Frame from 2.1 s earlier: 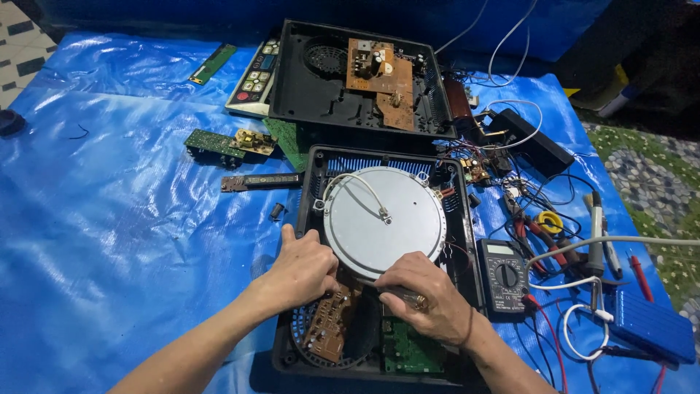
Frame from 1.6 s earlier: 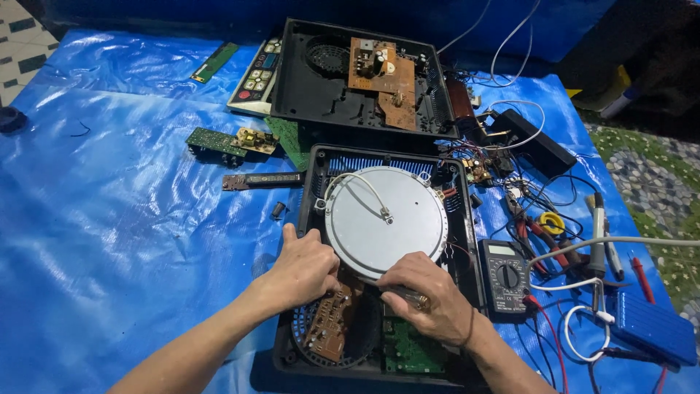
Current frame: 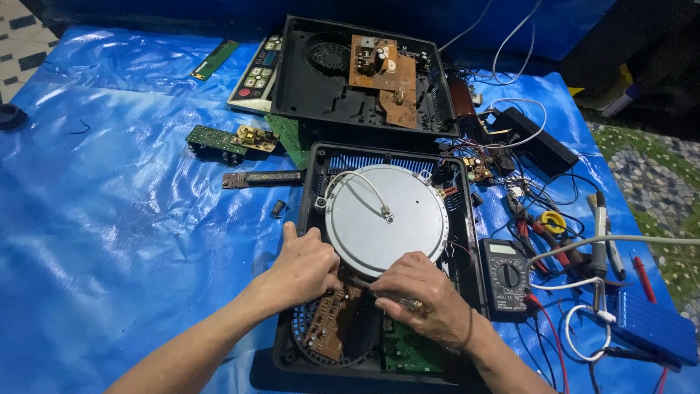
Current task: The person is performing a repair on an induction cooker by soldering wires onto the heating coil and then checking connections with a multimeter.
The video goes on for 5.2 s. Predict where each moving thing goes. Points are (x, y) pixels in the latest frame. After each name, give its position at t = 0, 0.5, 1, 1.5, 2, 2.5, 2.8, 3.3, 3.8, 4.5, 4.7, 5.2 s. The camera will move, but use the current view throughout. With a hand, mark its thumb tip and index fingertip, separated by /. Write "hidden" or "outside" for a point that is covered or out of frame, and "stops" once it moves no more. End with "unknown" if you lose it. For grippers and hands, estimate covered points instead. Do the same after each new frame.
right hand: (376, 304)/(373, 290) (373, 303)/(372, 288) (385, 295)/(383, 293) (385, 295)/(384, 294) (384, 299)/(382, 297) (385, 304)/(380, 300) (383, 299)/(383, 296) (385, 301)/(382, 298) (384, 297)/(381, 296) (386, 296)/(383, 292) (386, 299)/(382, 293) (382, 309)/(378, 305)

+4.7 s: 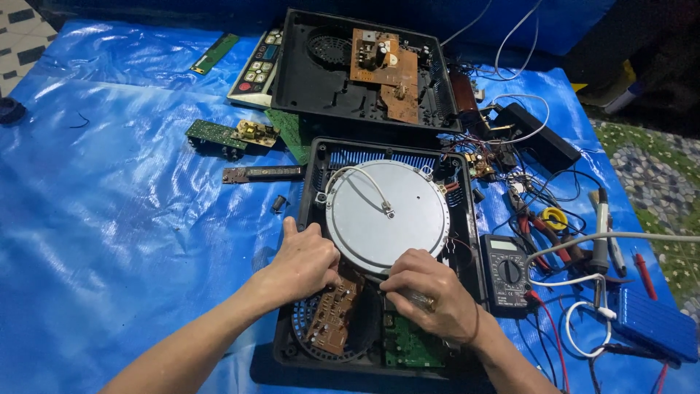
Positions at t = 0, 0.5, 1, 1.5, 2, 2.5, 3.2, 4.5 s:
screwdriver with clear handle: (398, 289) (394, 299) (394, 298) (399, 287) (388, 304) (395, 291) stops
right hand: (386, 295)/(382, 289) (382, 305)/(379, 301) (382, 302)/(377, 296) (386, 294)/(383, 285) (375, 310)/(371, 300) (379, 295)/(378, 288) stops

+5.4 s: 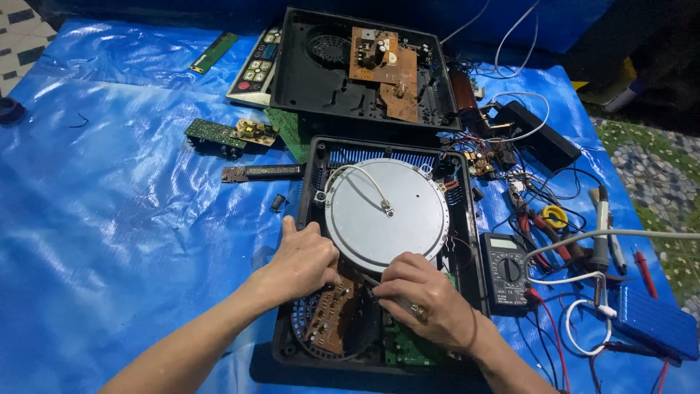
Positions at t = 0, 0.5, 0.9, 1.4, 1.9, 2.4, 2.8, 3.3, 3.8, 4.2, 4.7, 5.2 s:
right hand: (377, 301)/(375, 293) (374, 300)/(374, 291) (372, 302)/(373, 288) (373, 299)/(374, 286) stops

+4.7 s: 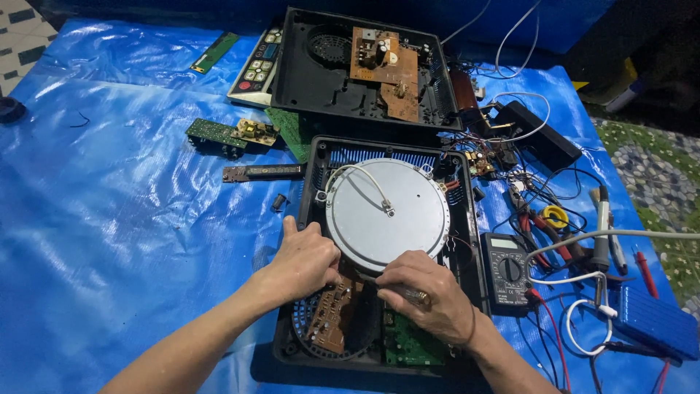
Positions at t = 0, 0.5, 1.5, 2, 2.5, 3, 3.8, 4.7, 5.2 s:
right hand: (378, 295)/(378, 285) (379, 292)/(378, 282) (378, 294)/(377, 280) (378, 296)/(376, 284) (378, 296)/(377, 284) (391, 284)/(387, 279) (391, 283)/(387, 280) (385, 286)/(384, 283) (383, 292)/(383, 287)

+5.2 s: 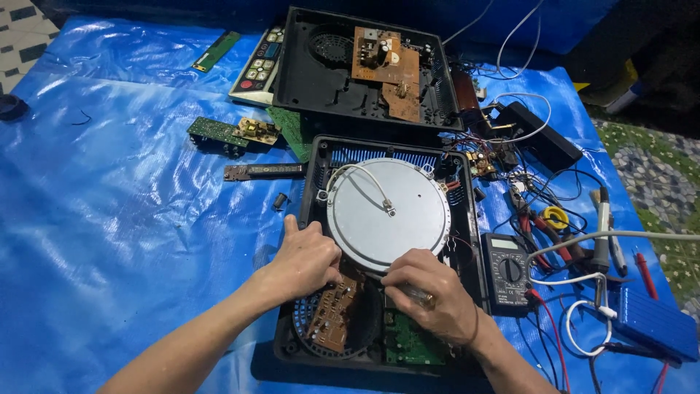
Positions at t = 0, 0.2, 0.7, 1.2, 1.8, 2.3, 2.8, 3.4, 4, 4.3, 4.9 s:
screwdriver with clear handle: (398, 286) (397, 290) (399, 287) (399, 286) (398, 292) (482, 223) (487, 215) (453, 250) (407, 278) (405, 279) (402, 283)
left hand: (339, 284)/(326, 274) (340, 284)/(326, 275) (339, 284)/(325, 276) (338, 284)/(325, 276) (340, 285)/(324, 276) (332, 228)/(327, 215) (339, 222)/(332, 195) (333, 291)/(327, 278) (340, 281)/(329, 279) (337, 279)/(327, 280) (342, 285)/(332, 282)
right hand: (384, 292)/(384, 286) (384, 294)/(381, 290) (387, 292)/(384, 288) (386, 293)/(383, 287) (383, 297)/(382, 293) (470, 218)/(470, 212) (471, 208)/(474, 205) (444, 248)/(439, 247) (391, 286)/(392, 279) (390, 288)/(390, 281) (389, 292)/(384, 281)

